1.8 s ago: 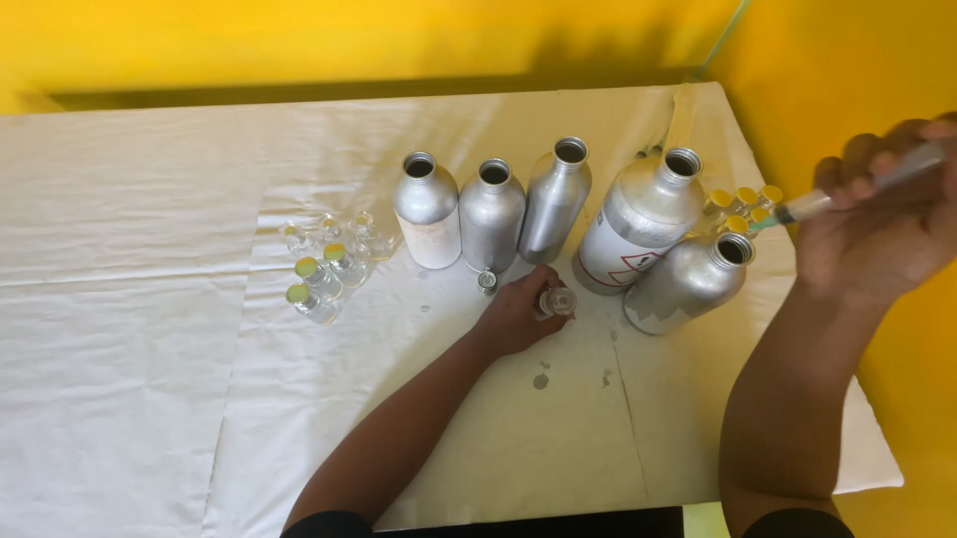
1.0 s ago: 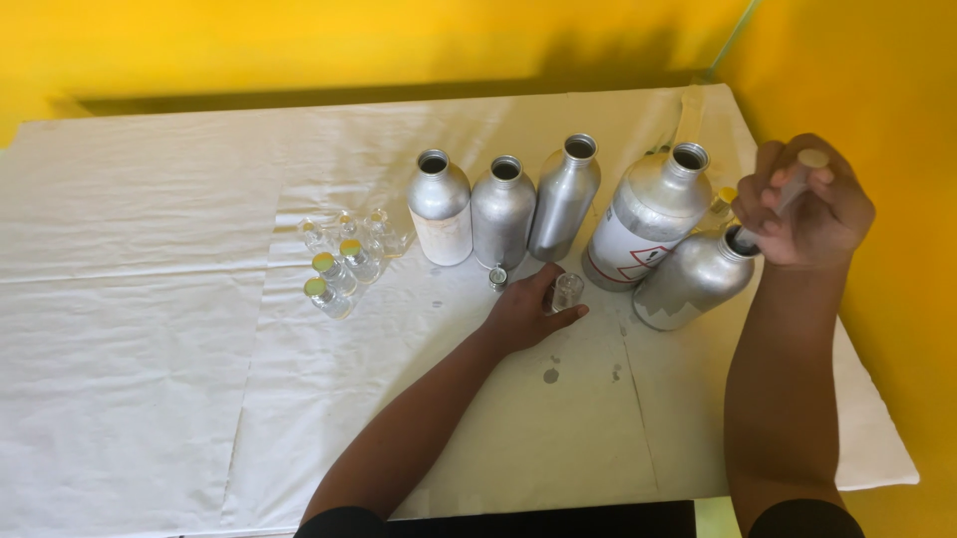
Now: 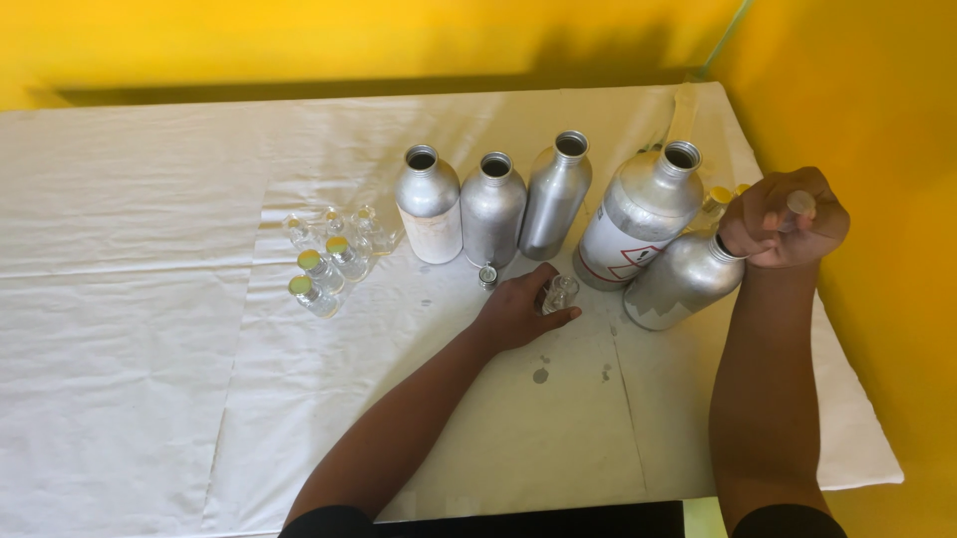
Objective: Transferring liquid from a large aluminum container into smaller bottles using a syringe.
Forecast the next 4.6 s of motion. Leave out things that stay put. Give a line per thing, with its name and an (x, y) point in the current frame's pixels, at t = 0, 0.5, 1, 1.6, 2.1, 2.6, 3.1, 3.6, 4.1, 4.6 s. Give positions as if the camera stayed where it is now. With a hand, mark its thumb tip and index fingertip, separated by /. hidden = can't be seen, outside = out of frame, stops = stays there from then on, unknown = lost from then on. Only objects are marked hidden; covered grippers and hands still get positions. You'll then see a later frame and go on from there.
clear plastic syringe with green needle hub: (782, 221) (788, 219) (794, 208) (779, 204) (772, 194) (920, 232) (729, 248) (675, 235) stops
left hand: (572, 317)/(554, 287) (575, 319)/(557, 288) (574, 320)/(556, 289) (573, 321)/(555, 290) (571, 322)/(555, 290) (559, 310)/(545, 266) (565, 307)/(545, 273) (567, 301)/(546, 272) (559, 295)/(542, 278) (566, 304)/(560, 276)
right hand: (805, 223)/(780, 224) (814, 217)/(784, 225) (821, 200)/(787, 202) (809, 199)/(764, 196) (803, 184)/(760, 180) outside/(952, 226) (828, 244)/(724, 276) (740, 220)/(667, 259) (741, 213)/(677, 257) (746, 206)/(684, 257)

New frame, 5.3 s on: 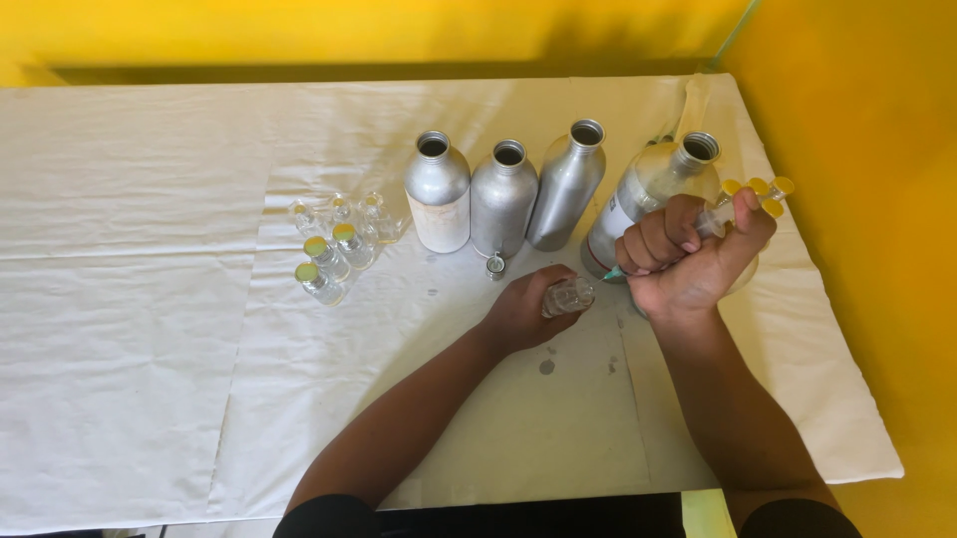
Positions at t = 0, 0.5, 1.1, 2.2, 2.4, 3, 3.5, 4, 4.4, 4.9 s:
clear plastic syringe with green needle hub: (701, 227) (733, 218) (900, 255) (808, 193) (905, 223) (779, 200) (791, 205) (804, 210) (813, 213) (911, 212)
small clear glass bottle: (567, 297) (565, 288) (546, 285) (539, 293) (540, 289) (544, 288) (545, 287) (545, 287) (546, 287) (564, 284)
left hand: (578, 307)/(569, 271) (578, 302)/(583, 280) (532, 244)/(563, 282) (523, 242)/(555, 295) (523, 240)/(560, 287) (524, 241)/(561, 281) (525, 239)/(562, 282) (525, 239)/(563, 280) (531, 243)/(564, 282) (576, 305)/(574, 271)
right hand: (763, 201)/(702, 251) (833, 190)/(728, 239) (870, 270)/(873, 228) (789, 218)/(803, 162) outside/(906, 209) (807, 181)/(774, 188) (816, 201)/(780, 204) (814, 227)/(816, 214) (825, 219)/(810, 211) outside/(956, 210)

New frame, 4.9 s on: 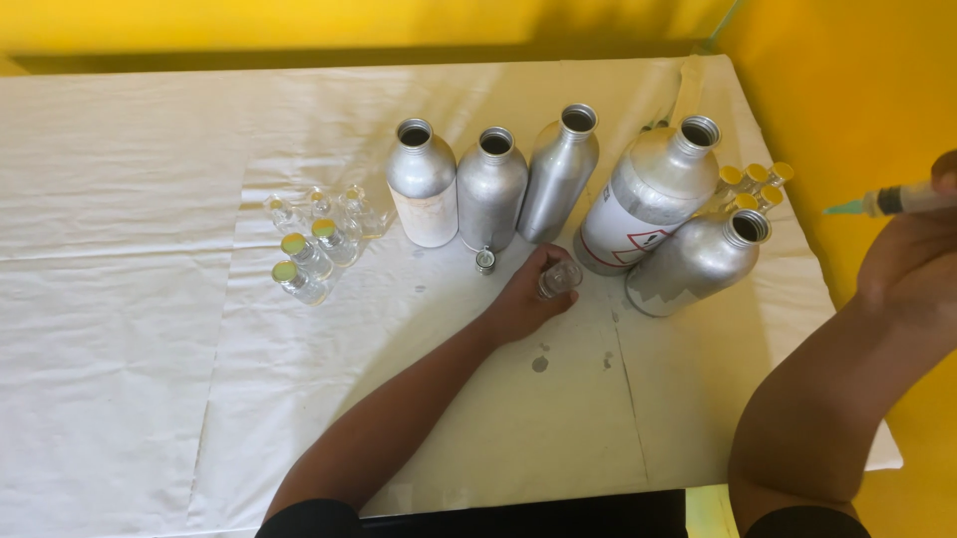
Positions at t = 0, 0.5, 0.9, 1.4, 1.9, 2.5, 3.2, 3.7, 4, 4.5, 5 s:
clear plastic syringe with green needle hub: (918, 199) (760, 200) (678, 217) (687, 218) (679, 216) (686, 218) (633, 230) (673, 225) (674, 221) (673, 225) (765, 201)
small clear glass bottle: (559, 278) (577, 303) (574, 307) (568, 308) (568, 303) (571, 312) (569, 304) (568, 303) (581, 296) (570, 304) (573, 321)
left hand: (572, 299)/(569, 264) (590, 317)/(580, 277) (585, 313)/(571, 273) (585, 312)/(570, 274) (589, 322)/(564, 274) (575, 309)/(565, 274) (578, 314)/(557, 281) (578, 314)/(561, 278) (583, 313)/(588, 279) (585, 316)/(564, 284) (586, 334)/(583, 303)
right hand: outside (886, 222)/(732, 247) (761, 197)/(673, 250) (763, 197)/(681, 249) (747, 186)/(682, 246) (754, 185)/(687, 247) (662, 188)/(633, 248) (700, 183)/(687, 240) (707, 177)/(685, 244) (699, 183)/(686, 243) (855, 191)/(768, 186)

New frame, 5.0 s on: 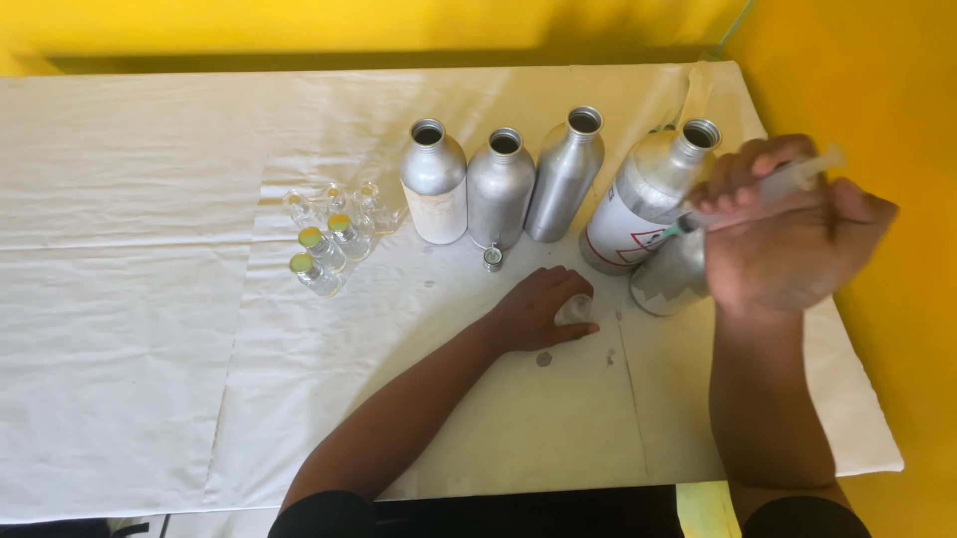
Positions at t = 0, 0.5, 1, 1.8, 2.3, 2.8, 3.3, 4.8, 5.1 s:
clear plastic syringe with green needle hub: (760, 191) (815, 211) (773, 213) (791, 393) (840, 342) (749, 271) (619, 301) (472, 168) (466, 168)
small clear glass bottle: (573, 309) (573, 309) (579, 317) (579, 317) (579, 317) (579, 317) (579, 317) (559, 307) (555, 300)
aluminum bottle with torn label: (674, 272) (674, 272) (708, 271) (648, 400) (463, 286) (469, 257) (467, 267) stops
left hand: (589, 328)/(586, 297) (580, 322)/(582, 294) (596, 323)/(587, 278) (654, 462)/(655, 334) (498, 320)/(447, 250) (505, 276)/(449, 213) (536, 347)/(523, 201) (477, 156)/(490, 171) (462, 147)/(491, 170)
right hand: (848, 182)/(762, 177) (753, 228)/(790, 191) (733, 248)/(760, 212) (730, 506)/(701, 316) (823, 351)/(857, 231) (720, 305)/(740, 232) (583, 320)/(613, 261) (551, 305)/(538, 258) (536, 295)/(537, 253)

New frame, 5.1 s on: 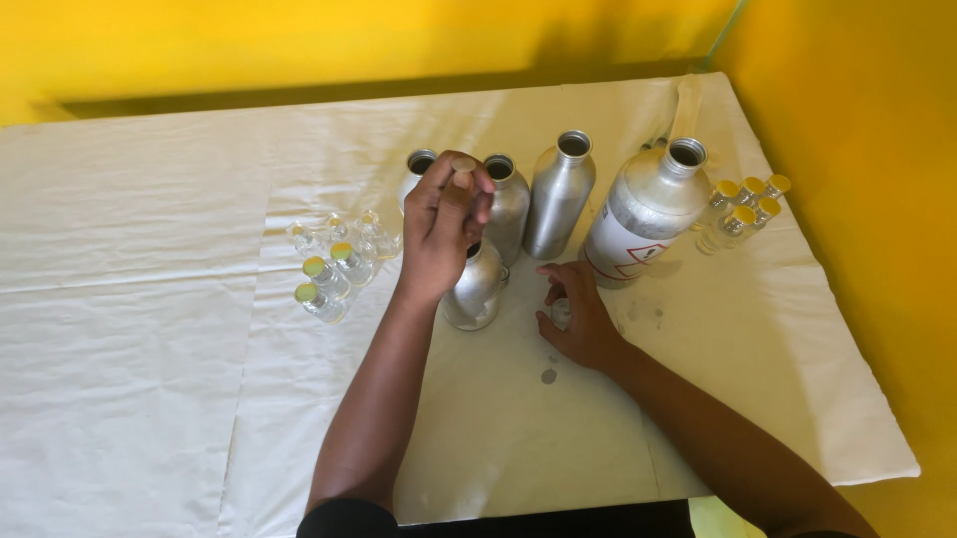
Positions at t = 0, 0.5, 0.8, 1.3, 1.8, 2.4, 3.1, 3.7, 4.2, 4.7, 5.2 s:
clear plastic syringe with green needle hub: (465, 191) (454, 199) (441, 197) (433, 190) (440, 187) (443, 189) (368, 232) (303, 261) (472, 250) (513, 257) (520, 266)
small clear glass bottle: (561, 314) (560, 309) (558, 310) (558, 308) (560, 308) (558, 312) (555, 309) (555, 288) (555, 312) stops
left hand: (460, 171)/(490, 192) (446, 174)/(483, 175) (426, 176)/(471, 165) (419, 175)/(458, 180) (425, 166)/(471, 140) (455, 176)/(474, 203) (308, 219)/(389, 245) (195, 307)/(287, 246) (418, 226)/(497, 265) (487, 224)/(536, 272) (501, 225)/(538, 276)
right hand: (541, 309)/(540, 267) (548, 322)/(538, 279) (541, 324)/(536, 285) (537, 322)/(533, 289) (539, 322)/(535, 291) (536, 324)/(532, 294) (536, 329)/(542, 305) (547, 307)/(539, 284) (528, 330)/(547, 325) (530, 333)/(543, 327) (531, 341)/(540, 335)

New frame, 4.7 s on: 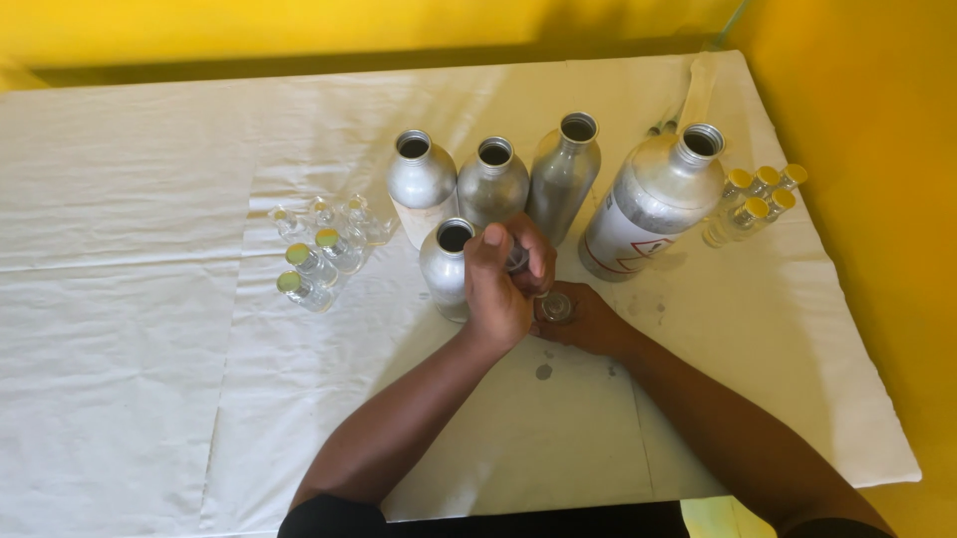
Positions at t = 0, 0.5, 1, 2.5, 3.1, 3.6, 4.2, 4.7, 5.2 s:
clear plastic syringe with green needle hub: (516, 257) (524, 266) (524, 268) (553, 304) (554, 307) (542, 300) (544, 303) (548, 298) (525, 291)
left hand: (489, 221)/(540, 273) (505, 222)/(542, 277) (503, 230)/(543, 287) (546, 269)/(566, 328) (547, 266)/(561, 327) (525, 257)/(551, 325) (529, 256)/(553, 323) (528, 252)/(557, 321) (505, 263)/(542, 311)
right hand: (531, 330)/(544, 324) (531, 338)/(541, 333) (535, 343)/(549, 338) (542, 339)/(543, 325) (542, 339)/(555, 330) (615, 277)/(581, 308) (547, 349)/(543, 333) (543, 353)/(551, 342) (545, 339)/(553, 331)

